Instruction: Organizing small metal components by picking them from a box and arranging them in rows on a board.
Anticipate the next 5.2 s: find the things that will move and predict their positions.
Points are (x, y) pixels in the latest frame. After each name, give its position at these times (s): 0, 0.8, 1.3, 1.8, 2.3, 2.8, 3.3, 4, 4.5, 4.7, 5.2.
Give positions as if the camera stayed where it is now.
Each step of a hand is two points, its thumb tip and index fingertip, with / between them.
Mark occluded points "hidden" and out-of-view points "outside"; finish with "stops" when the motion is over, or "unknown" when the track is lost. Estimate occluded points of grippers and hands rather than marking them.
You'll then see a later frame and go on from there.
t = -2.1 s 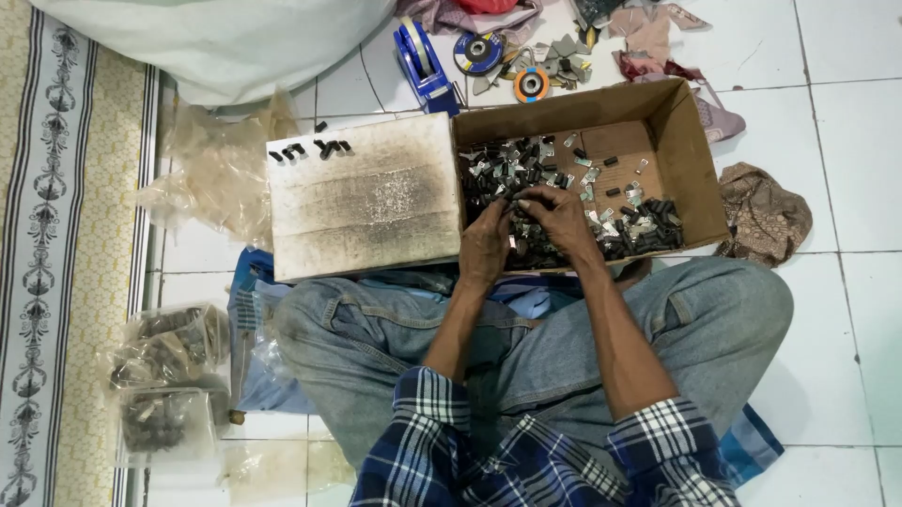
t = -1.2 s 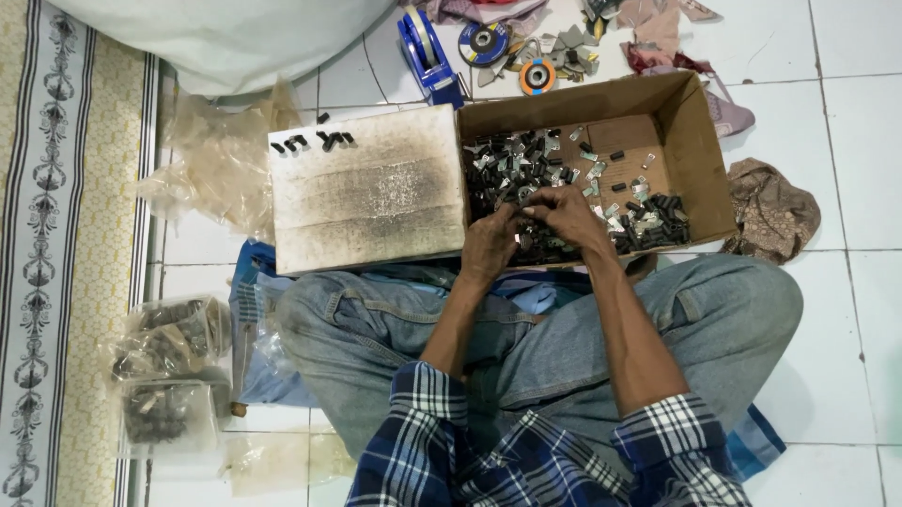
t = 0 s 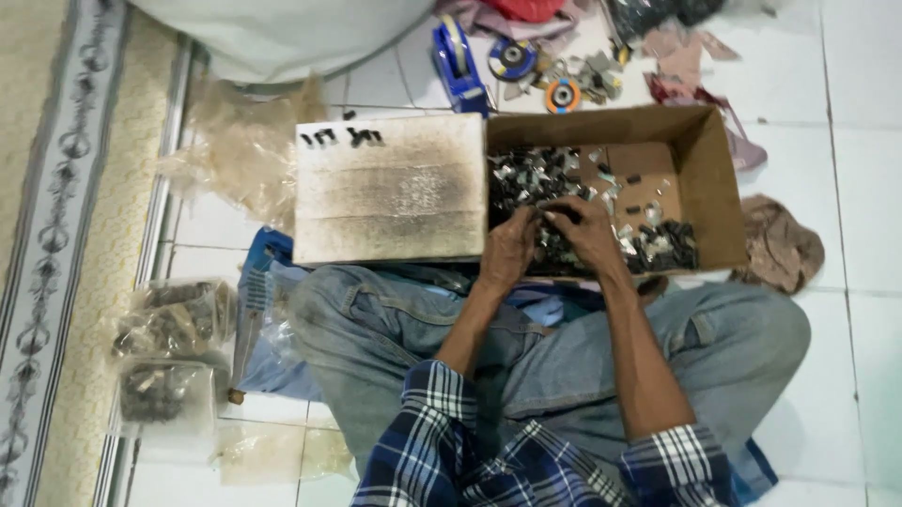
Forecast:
small black-capped metal clip: (540, 211) (450, 177) (395, 135) (395, 130) (388, 130) stops
left hand: (536, 223)/(541, 216) (447, 195)/(444, 175) (404, 167)/(392, 132) (413, 164)/(401, 136) (400, 162)/(387, 133) (390, 162)/(379, 139) (429, 182)/(422, 172) (525, 240)/(523, 243) (526, 222)/(532, 214) (524, 225)/(533, 210) (527, 239)/(535, 212)
right hand: (547, 218)/(545, 206) (457, 173)/(456, 162) (404, 135)/(398, 125) (399, 133)/(393, 122) (402, 133)/(394, 117) (405, 139)/(394, 118) (538, 188)/(535, 181) (552, 240)/(558, 241) (557, 231)/(550, 221) (561, 237)/(548, 228) (559, 227)/(559, 221)

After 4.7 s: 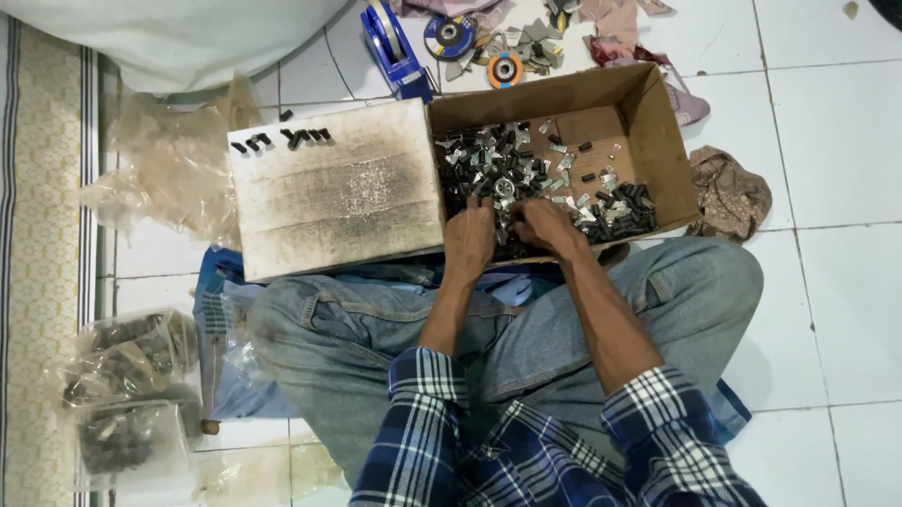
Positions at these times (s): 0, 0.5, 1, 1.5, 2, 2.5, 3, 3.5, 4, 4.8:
left hand: (485, 209)/(491, 193) (491, 222)/(495, 194) (500, 209)/(502, 206) (499, 215)/(495, 198) (496, 221)/(489, 202) (495, 230)/(488, 201) (496, 233)/(486, 204) (501, 240)/(488, 203) (499, 225)/(488, 198) (491, 186)/(487, 180)
right hand: (523, 216)/(510, 207) (519, 206)/(519, 200) (511, 203)/(504, 194) (524, 182)/(521, 174) (537, 186)/(535, 181) (539, 195)/(531, 186) (546, 194)/(538, 188) (525, 181)/(517, 172) (515, 190)/(511, 181) (526, 188)/(524, 173)

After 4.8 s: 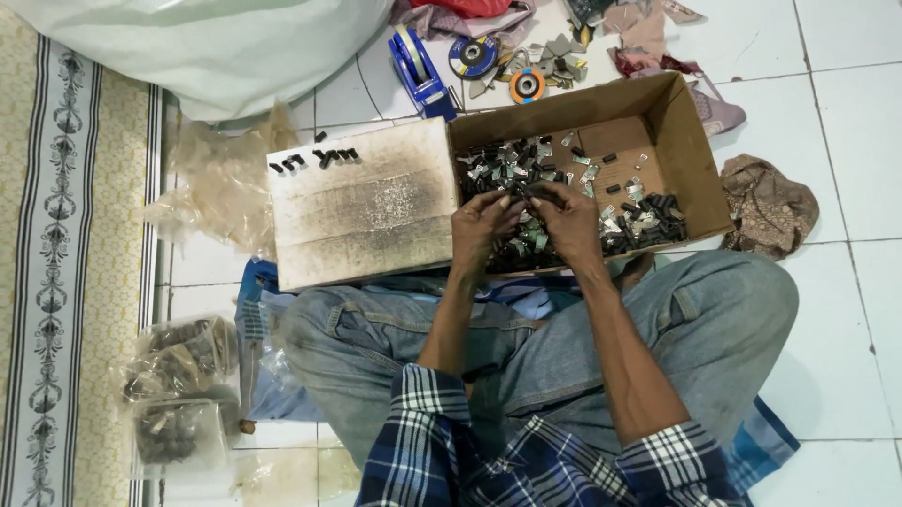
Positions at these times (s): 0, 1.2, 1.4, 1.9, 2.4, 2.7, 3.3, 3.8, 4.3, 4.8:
small black-capped metal clip: (521, 197) (517, 197) (509, 200) (512, 195) (512, 194) (515, 197) (530, 199) (484, 185) (408, 149) (365, 149)
left hand: (504, 198)/(502, 193) (511, 199)/(511, 195) (503, 198)/(502, 194) (499, 197)/(502, 193) (504, 198)/(507, 193) (506, 201)/(508, 194) (522, 200)/(521, 192) (470, 193)/(467, 182) (393, 176)/(386, 154) (353, 161)/(353, 148)
right hand: (538, 200)/(536, 185) (529, 194)/(529, 190) (549, 187)/(548, 186) (526, 192)/(530, 182) (520, 195)/(520, 190) (524, 200)/(522, 197) (537, 199)/(530, 191) (476, 192)/(475, 185) (395, 158)/(396, 149) (350, 157)/(349, 147)

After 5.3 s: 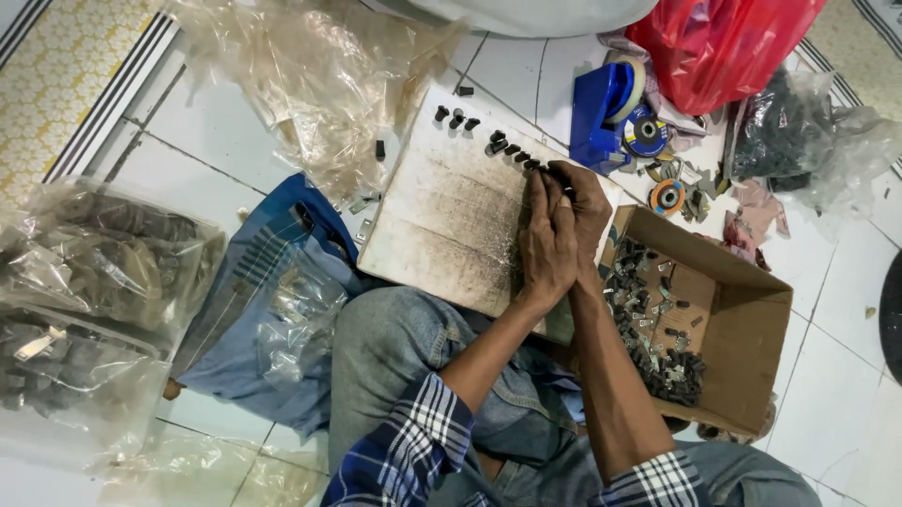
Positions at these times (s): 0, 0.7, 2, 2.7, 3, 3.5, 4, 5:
small black-capped metal clip: (544, 170) (544, 170) (526, 148) stops
left hand: (572, 200)/(547, 167) (570, 199)/(543, 165) (584, 289)/(584, 277) (556, 307)/(562, 297) (547, 290)/(573, 275) (540, 301)/(539, 295) (576, 318)/(576, 301) (581, 310)/(587, 291)
right hand: (547, 179)/(554, 163) (554, 185)/(556, 167) (579, 293)/(578, 273) (583, 321)/(581, 317) (561, 301)/(566, 280) (552, 319)/(548, 302) (601, 310)/(599, 301) (613, 318)/(610, 310)

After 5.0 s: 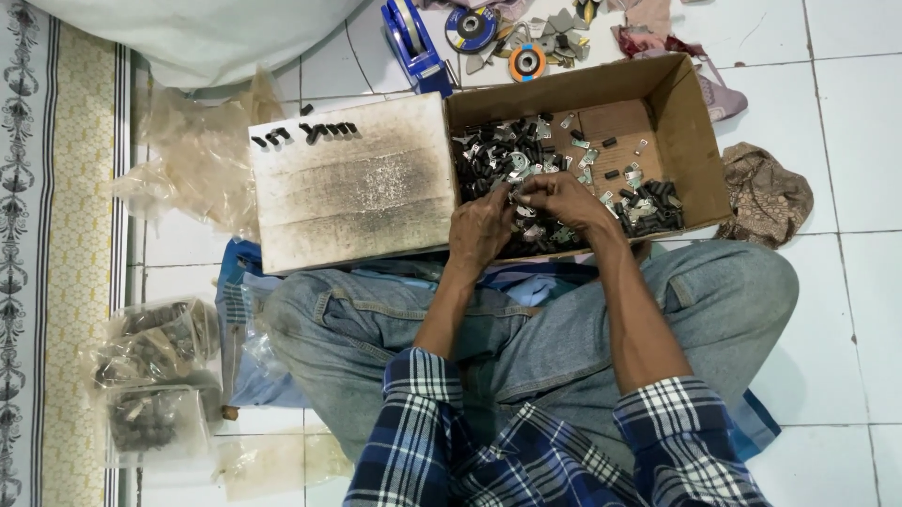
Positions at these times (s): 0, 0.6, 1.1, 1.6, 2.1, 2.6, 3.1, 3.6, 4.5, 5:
left hand: (509, 209)/(508, 190) (505, 207)/(505, 200) (508, 217)/(513, 204) (477, 202)/(486, 207) (505, 220)/(497, 218) (502, 217)/(498, 205) (495, 213)/(500, 184) (504, 206)/(509, 193) (513, 207)/(511, 195) (512, 210)/(503, 202)
right hand: (522, 200)/(517, 194) (521, 205)/(515, 194) (529, 212)/(515, 198) (551, 169)/(557, 170) (535, 163)/(540, 158) (510, 194)/(510, 180) (521, 190)/(528, 169) (516, 207)/(514, 175) (523, 204)/(508, 197) (560, 186)/(566, 182)

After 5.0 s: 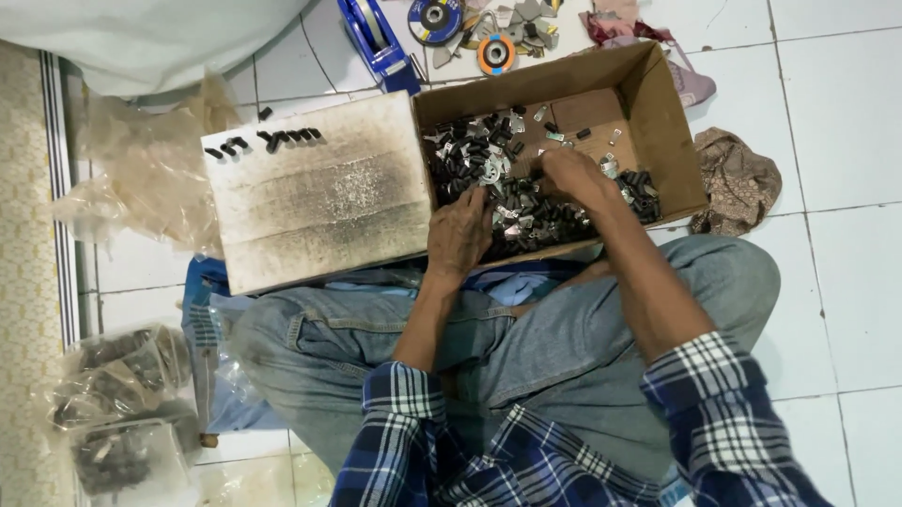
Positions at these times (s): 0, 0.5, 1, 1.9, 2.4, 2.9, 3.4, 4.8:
small black-capped metal clip: hidden hidden hidden hidden hidden hidden (494, 176) (436, 196)
left hand: (491, 208)/(481, 201) (486, 208)/(478, 201) (483, 214)/(477, 206) (481, 216)/(478, 210) (483, 216)/(479, 211) (486, 212)/(480, 203) (481, 201)/(478, 188) (423, 198)/(423, 192)
right hand: (539, 179)/(545, 174) (570, 195)/(583, 190) (553, 172)/(549, 174) (531, 199)/(527, 183) (521, 189)/(532, 189) (526, 201)/(524, 199) (504, 182)/(497, 170) (458, 198)/(449, 191)

